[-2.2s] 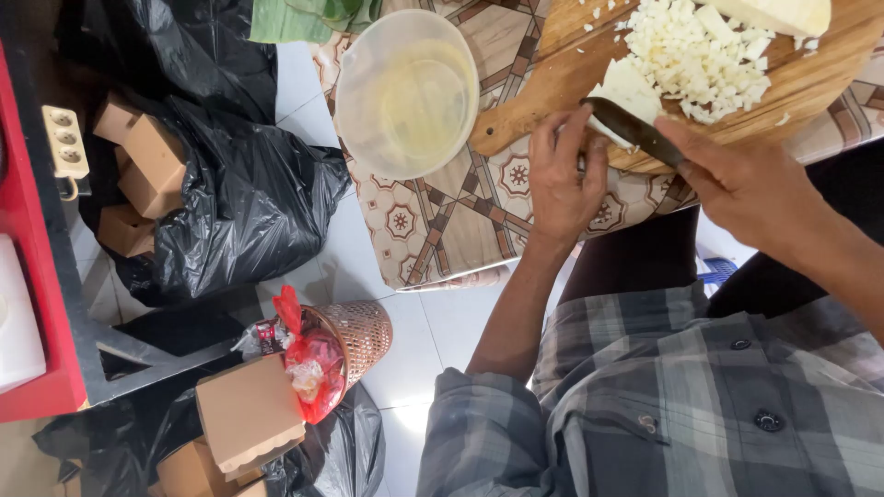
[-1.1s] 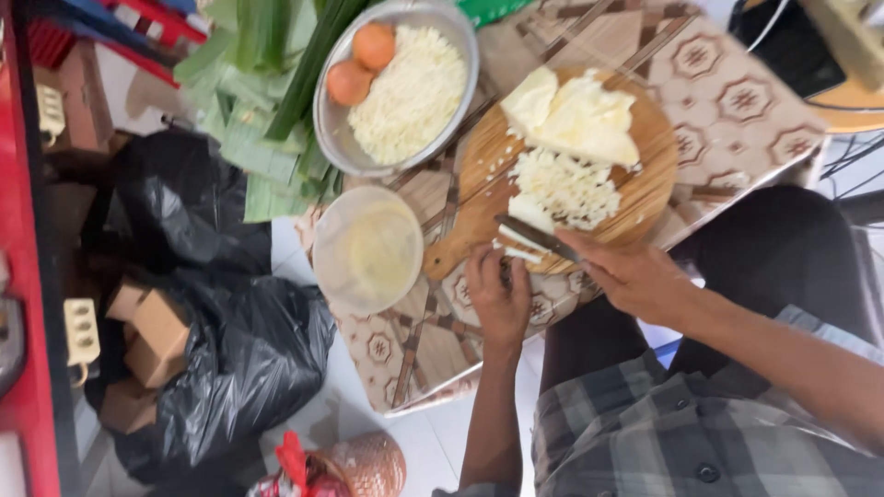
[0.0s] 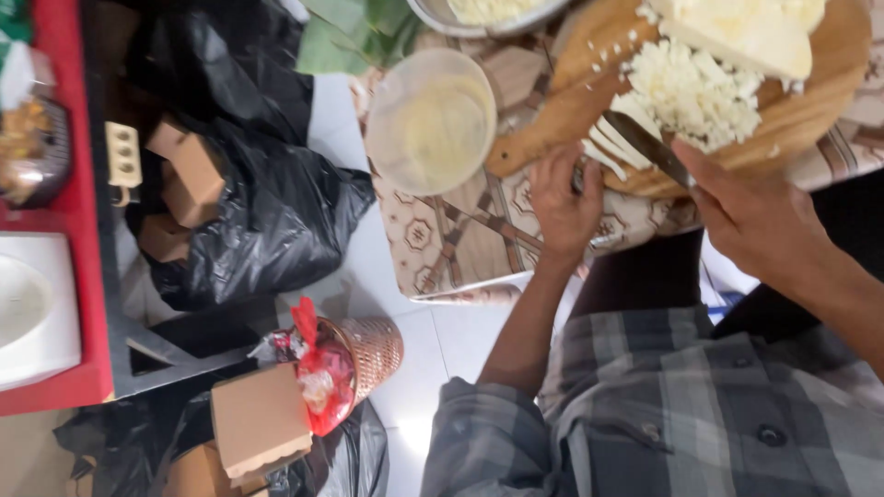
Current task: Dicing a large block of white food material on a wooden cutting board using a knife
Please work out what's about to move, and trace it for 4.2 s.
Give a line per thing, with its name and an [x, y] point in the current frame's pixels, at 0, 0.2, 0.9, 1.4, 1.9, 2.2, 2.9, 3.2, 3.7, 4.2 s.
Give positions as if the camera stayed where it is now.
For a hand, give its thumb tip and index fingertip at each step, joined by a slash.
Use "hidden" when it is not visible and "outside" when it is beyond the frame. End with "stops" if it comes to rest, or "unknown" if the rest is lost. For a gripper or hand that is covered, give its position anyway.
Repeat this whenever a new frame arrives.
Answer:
kitchen knife: [655, 149] [643, 165] [620, 158] [626, 160] [634, 157] [645, 146] [633, 146] [636, 171] [660, 159] [674, 152]
left hand: [591, 162]/[581, 148] [593, 164]/[586, 155] [599, 161]/[577, 140] [602, 159]/[578, 139] [589, 156]/[571, 132] [601, 149]/[589, 127] [578, 125]/[560, 94] [574, 132]/[578, 119] [601, 164]/[596, 124] [558, 202]/[559, 201]
right hand: [699, 196]/[681, 138] [693, 210]/[669, 155] [674, 209]/[643, 153] [671, 200]/[645, 149] [683, 199]/[657, 153] [696, 194]/[672, 139] [659, 202]/[620, 146] [661, 218]/[619, 172] [719, 217]/[697, 165] [725, 212]/[705, 151]

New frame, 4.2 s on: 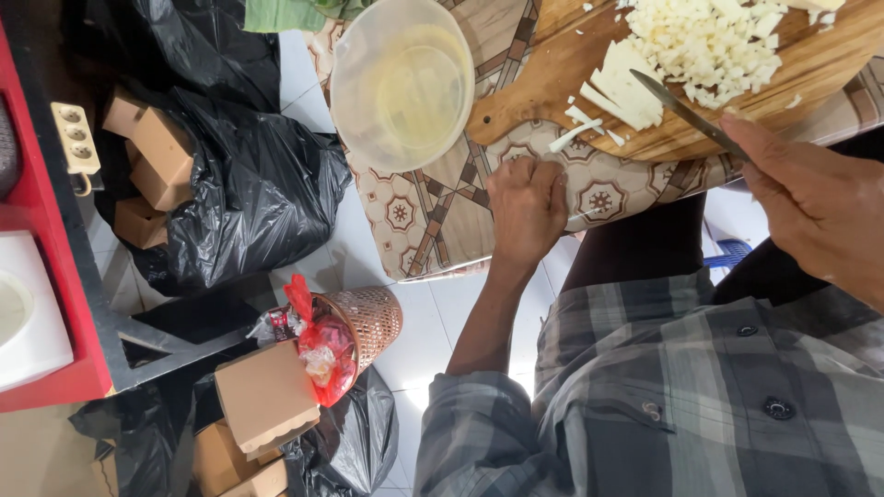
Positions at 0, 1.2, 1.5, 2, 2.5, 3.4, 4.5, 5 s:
kitchen knife: [692, 117] [697, 128] [692, 133] [672, 151] [656, 141] [658, 92] [711, 117] [702, 135]
sliced slab of white food: [626, 87] [626, 87] [626, 87] [626, 87] [626, 87] [645, 49] stops
bunch of thin white food strips: [577, 127] [579, 124] [579, 107] [582, 106] [583, 105] [589, 86] [588, 65] [580, 65]
left hand: [556, 177]/[558, 176] [552, 145]/[554, 135] [561, 95]/[572, 74] [573, 149]/[570, 133] [585, 129]/[590, 85] [570, 98]/[586, 52] [604, 89]/[611, 45] [602, 98]/[603, 59]
right hand: [750, 186]/[730, 115] [755, 190]/[738, 128] [748, 193]/[735, 134] [733, 208]/[710, 153] [729, 198]/[694, 148] [728, 155]/[687, 89] [773, 183]/[764, 119] [769, 192]/[750, 135]

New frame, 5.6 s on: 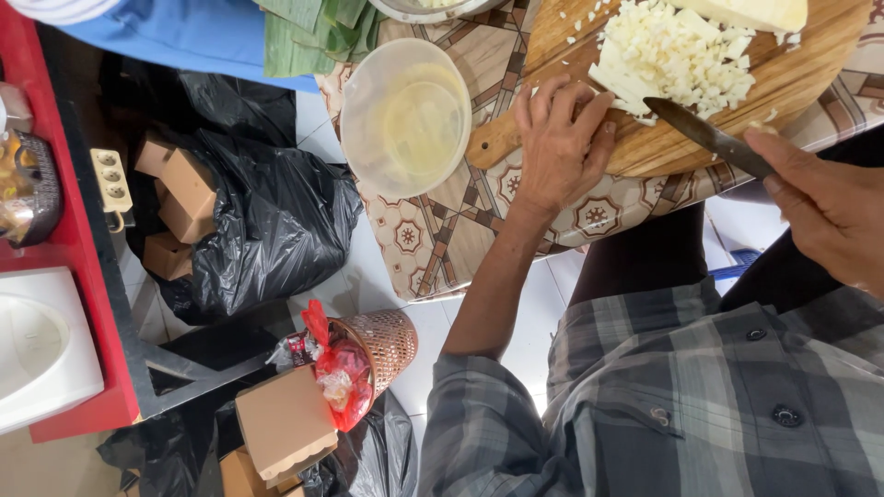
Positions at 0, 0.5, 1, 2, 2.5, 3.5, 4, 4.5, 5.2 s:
kitchen knife: [707, 137] [702, 145] [650, 119] [630, 118] [655, 128] [622, 164] [643, 121] [627, 111] [629, 111]
bunch of thin white food strips: [580, 95] [605, 108] [592, 101] [570, 92] [585, 94] [577, 99] [583, 97] stops
left hand: [607, 124]/[610, 102] [610, 131]/[608, 108] [598, 114]/[584, 94] [603, 115]/[587, 97] [596, 117]/[581, 91] [554, 102]/[554, 75] [572, 125]/[572, 97] [567, 120]/[571, 71] [578, 114]/[576, 95]
right hand: [777, 182]/[754, 127] [771, 184]/[749, 141] [704, 179]/[682, 116] [689, 173]/[651, 112] [704, 175]/[681, 118] [678, 205]/[643, 151] [703, 181]/[676, 116] [694, 176]/[656, 112] [680, 173]/[660, 107]

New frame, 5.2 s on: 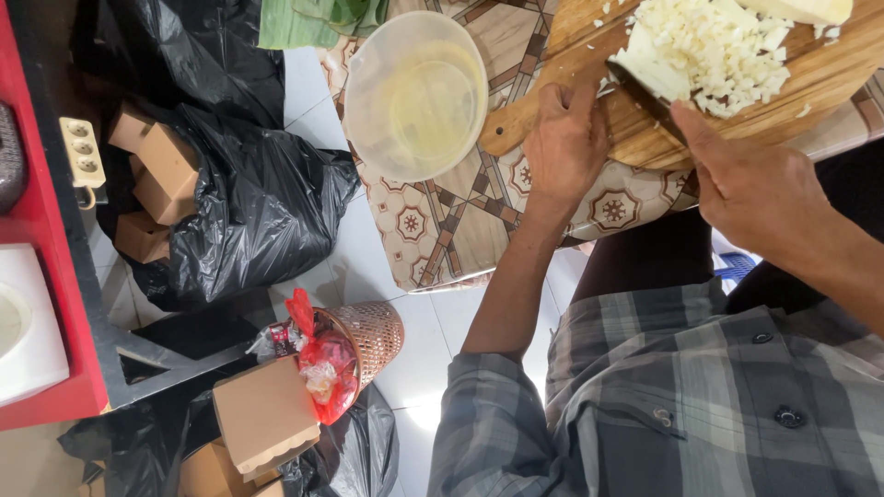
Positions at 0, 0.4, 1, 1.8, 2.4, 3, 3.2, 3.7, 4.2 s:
kitchen knife: [651, 104] [645, 112] [634, 118] [630, 117] [622, 131] [614, 129] [631, 118] [614, 133] [656, 108]
bunch of thin white food strips: [605, 87] [595, 95] [593, 93] [587, 99] [585, 99] [582, 100] [583, 107] [581, 97] hidden
left hand: [596, 105]/[596, 84] [599, 112]/[586, 82] [582, 110]/[587, 80] [579, 112]/[582, 95] [575, 112]/[580, 104] [572, 113]/[578, 104] [574, 111]/[578, 98] [566, 113]/[574, 103] [543, 106]/[550, 89]
right hand: [699, 169]/[682, 101] [700, 180]/[674, 110] [692, 186]/[662, 116] [685, 186]/[660, 116] [677, 195]/[647, 131] [677, 189]/[640, 130] [683, 171]/[656, 111] [670, 185]/[638, 129] [717, 186]/[675, 117]

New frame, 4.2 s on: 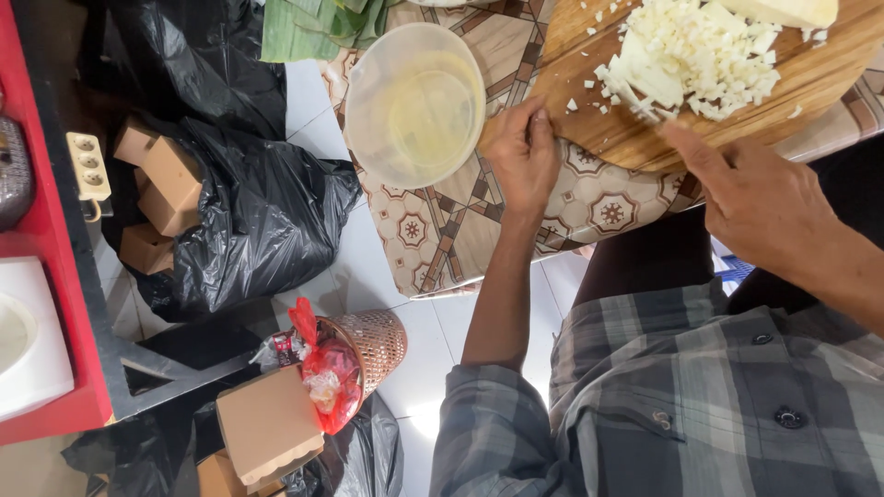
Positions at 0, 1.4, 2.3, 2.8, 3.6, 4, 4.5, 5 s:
kitchen knife: [649, 113] [681, 178] [712, 185] [731, 177] [723, 161] [709, 166] [695, 161] [701, 164]
left hand: [538, 113]/[545, 97] [634, 136]/[629, 119] [633, 139]/[638, 124] [654, 159]/[670, 150] [636, 153]/[647, 122] [641, 159]/[660, 121] [644, 160]/[659, 135] [654, 156]/[661, 141]
right hand: [712, 188]/[668, 122] [811, 196]/[781, 178] [786, 225]/[768, 171] [799, 204]/[787, 161] [792, 228]/[776, 164] [804, 226]/[762, 176] [806, 212]/[753, 163] [817, 215]/[751, 179]

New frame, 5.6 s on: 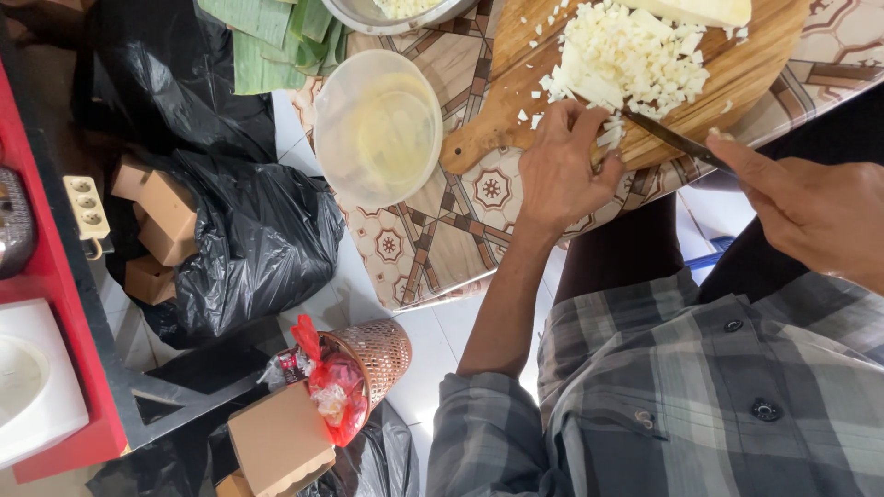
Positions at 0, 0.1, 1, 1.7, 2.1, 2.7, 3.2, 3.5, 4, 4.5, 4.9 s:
kitchen knife: [677, 141] [672, 142] [664, 156] [652, 157] [658, 152] [645, 161] [638, 180] [661, 146] [664, 149] [656, 146] [634, 156]
left hand: [613, 156]/[605, 118] [613, 158]/[602, 121] [607, 141]/[609, 128] [604, 142]/[607, 136] [605, 150]/[596, 130] [596, 149]/[599, 139] [576, 127]/[581, 108] [585, 121]/[579, 117] [587, 136]/[582, 133] [583, 142]/[575, 122] [577, 141]/[575, 131]
right hand: [753, 188]/[720, 141] [751, 200]/[717, 146] [732, 211]/[704, 158] [721, 218]/[687, 160] [720, 210]/[696, 149] [708, 216]/[680, 163] [702, 229]/[669, 177] [723, 200]/[697, 142] [726, 206]/[706, 147] [720, 198]/[693, 143] [705, 210]/[672, 156]

